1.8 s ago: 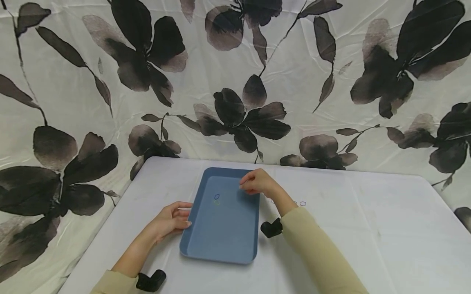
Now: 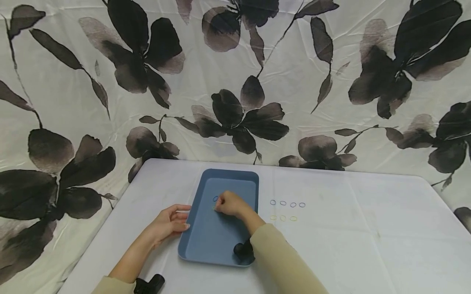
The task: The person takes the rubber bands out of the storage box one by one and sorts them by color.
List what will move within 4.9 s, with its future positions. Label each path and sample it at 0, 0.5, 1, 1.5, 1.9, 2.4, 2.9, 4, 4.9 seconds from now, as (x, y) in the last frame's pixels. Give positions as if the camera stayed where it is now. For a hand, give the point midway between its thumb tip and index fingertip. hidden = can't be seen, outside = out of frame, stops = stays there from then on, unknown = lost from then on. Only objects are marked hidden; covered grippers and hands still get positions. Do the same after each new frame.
yellow rubber band: (216, 209) (227, 202) (227, 192) (231, 191) (241, 192) (255, 195) (268, 201) (292, 208) (302, 219)
right hand: (212, 208) (221, 200) (222, 192) (227, 190) (236, 190) (249, 194) (262, 200) (287, 205) (294, 217)

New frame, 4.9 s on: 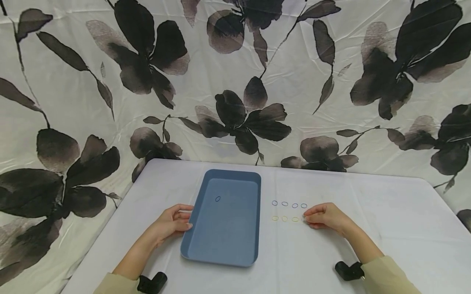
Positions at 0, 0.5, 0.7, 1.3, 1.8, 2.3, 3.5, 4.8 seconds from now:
right hand: (296, 216) (295, 217) (294, 216) (295, 215) (292, 205) (285, 193) (243, 188) (216, 197)

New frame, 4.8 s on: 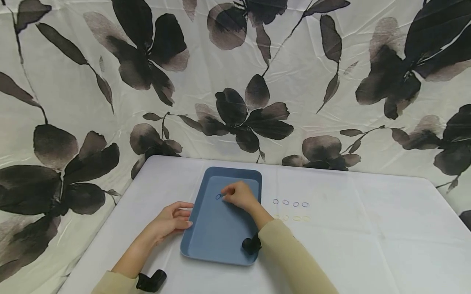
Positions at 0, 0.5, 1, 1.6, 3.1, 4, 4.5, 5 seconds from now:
blue rubber band: (219, 196) (218, 197) (220, 199) (224, 199) (222, 192) (241, 197) (257, 193) (276, 192)
right hand: (216, 195) (211, 195) (215, 197) (218, 196) (217, 192) (235, 196) (250, 192) (271, 191)

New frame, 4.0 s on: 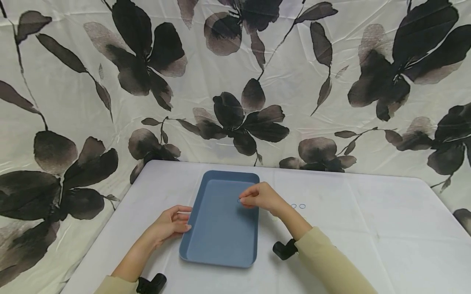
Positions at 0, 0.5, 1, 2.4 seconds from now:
blue rubber band: (239, 200) (255, 195) (274, 195) (310, 206)
right hand: (234, 199) (248, 195) (268, 193) (301, 205)

